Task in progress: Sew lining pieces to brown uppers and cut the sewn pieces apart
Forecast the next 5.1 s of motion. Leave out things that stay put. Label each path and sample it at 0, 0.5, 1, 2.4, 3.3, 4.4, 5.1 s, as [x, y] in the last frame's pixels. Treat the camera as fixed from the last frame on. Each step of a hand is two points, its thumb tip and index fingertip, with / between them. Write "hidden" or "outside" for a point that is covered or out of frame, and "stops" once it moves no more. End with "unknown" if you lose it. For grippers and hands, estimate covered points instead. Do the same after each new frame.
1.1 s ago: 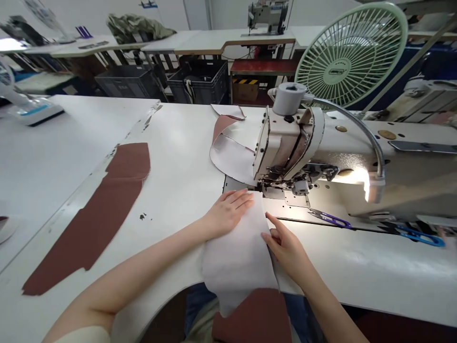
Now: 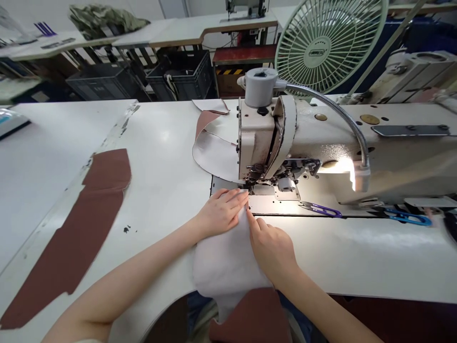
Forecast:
curved brown upper with white lining: [230, 270] [230, 270] [230, 267] [229, 270] [226, 255] [224, 224] [222, 204]
left hand: [237, 211]/[252, 200] [237, 209]/[250, 199] [237, 205]/[251, 196] [239, 207]/[249, 195] [237, 207]/[249, 199] [231, 232]/[248, 234] [235, 215]/[250, 212]
right hand: [260, 233]/[247, 213] [263, 234]/[247, 213] [260, 228]/[250, 209] [260, 230]/[250, 207] [257, 252]/[252, 236] [252, 260]/[247, 236] [253, 229]/[248, 218]

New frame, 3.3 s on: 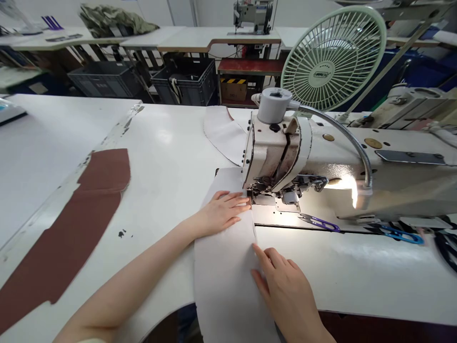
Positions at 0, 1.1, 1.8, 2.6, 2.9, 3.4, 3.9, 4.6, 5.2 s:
curved brown upper with white lining: [227, 267] [224, 234] [225, 213] [226, 187] [225, 180] [227, 168] [228, 158] [228, 150] [200, 172]
left hand: [239, 216]/[251, 208] [231, 242]/[249, 245] [237, 225]/[252, 222] [240, 223]/[251, 212] [239, 225]/[251, 214] [239, 217]/[249, 217] [241, 202]/[247, 201] [240, 192]/[243, 191] [240, 211]/[238, 216]
right hand: [258, 265]/[253, 247] [252, 272]/[247, 246] [255, 240]/[249, 228] [253, 231]/[249, 219] [252, 228]/[249, 217] [254, 227]/[248, 221] [255, 213]/[250, 205] [256, 209]/[251, 200] [257, 212]/[253, 204]

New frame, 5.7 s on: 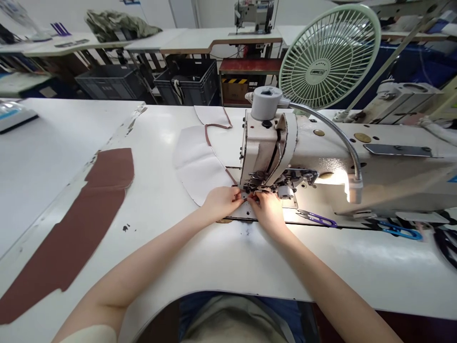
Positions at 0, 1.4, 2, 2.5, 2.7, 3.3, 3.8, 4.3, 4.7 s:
curved brown upper with white lining: [199, 167] [202, 162] [201, 158] [194, 232] [198, 252] [189, 230] [189, 202] [189, 197] [190, 187]
left hand: [242, 199]/[237, 203] [241, 189]/[240, 188] [229, 180]/[229, 176] [218, 251]/[205, 246] [239, 248]/[239, 241] [235, 215]/[250, 202] [232, 202]/[245, 196] [238, 212]/[247, 203] [236, 201]/[246, 197]
right hand: [250, 198]/[249, 200] [255, 202]/[250, 196] [255, 201]/[249, 196] [242, 209]/[249, 207] [252, 211]/[254, 219] [255, 217]/[250, 211] [252, 204]/[249, 204] [251, 202]/[250, 203] [255, 201]/[251, 202]

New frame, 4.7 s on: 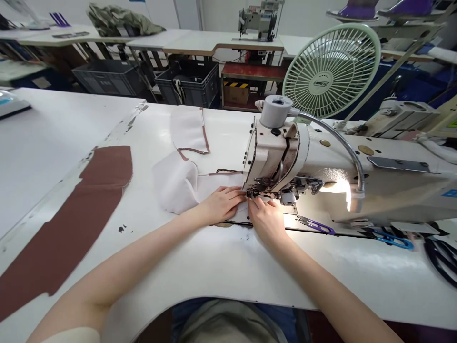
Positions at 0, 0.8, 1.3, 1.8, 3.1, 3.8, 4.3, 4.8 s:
curved brown upper with white lining: [191, 189] [201, 169] [197, 166] [198, 163] [199, 163] [224, 142] stops
curved brown upper with white lining: [76, 223] [76, 223] [76, 223] [76, 223] [76, 223] [71, 223] [104, 201] [207, 294]
left hand: [237, 205]/[246, 201] [237, 202]/[247, 202] [238, 198]/[247, 200] [240, 196]/[247, 197] [240, 197]/[245, 193] [63, 222]/[51, 227] [110, 226]/[106, 225] unknown
right hand: [255, 205]/[251, 206] [256, 207]/[251, 204] [256, 208]/[250, 200] [256, 207]/[250, 200] [249, 209]/[245, 205] [245, 215]/[241, 213] [226, 227]/[224, 234] [245, 238]/[231, 227]

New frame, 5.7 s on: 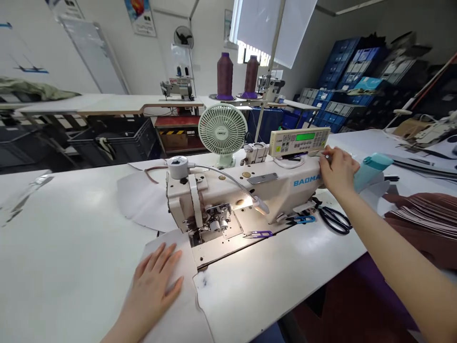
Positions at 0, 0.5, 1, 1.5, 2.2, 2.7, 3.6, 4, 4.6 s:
curved brown upper with white lining: [175, 300] [176, 301] [179, 302] outside [189, 341] stops
left hand: [177, 276]/[181, 254] [180, 272]/[184, 253] [180, 273]/[184, 254] [187, 281]/[191, 269] [191, 270]/[203, 257] [193, 267]/[205, 252] [191, 260]/[202, 248] [190, 259]/[201, 246] [190, 256]/[201, 247]
right hand: [322, 158]/[319, 153] [322, 157]/[317, 151] [323, 159]/[318, 151] [250, 260]/[240, 251] [214, 284]/[209, 263] [215, 283]/[205, 266] [211, 270]/[204, 256] [209, 267]/[203, 255] [211, 266]/[204, 255]

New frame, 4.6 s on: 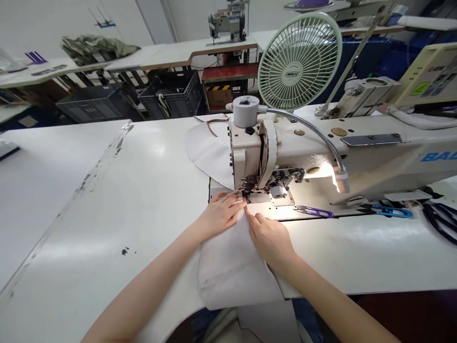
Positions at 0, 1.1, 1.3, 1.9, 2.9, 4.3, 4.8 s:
curved brown upper with white lining: [236, 272] [233, 271] [232, 269] [227, 259] [224, 231] [221, 189] [220, 177]
left hand: [236, 209]/[246, 205] [236, 218]/[247, 213] [234, 213]/[246, 213] [231, 210]/[244, 200] [231, 236]/[245, 237] [239, 230]/[247, 209] [236, 226]/[247, 217]
right hand: [255, 223]/[248, 211] [255, 224]/[250, 221] [251, 243]/[251, 230] [255, 251]/[242, 233] [259, 256]/[247, 235] [253, 227]/[247, 219] [253, 229]/[247, 224]

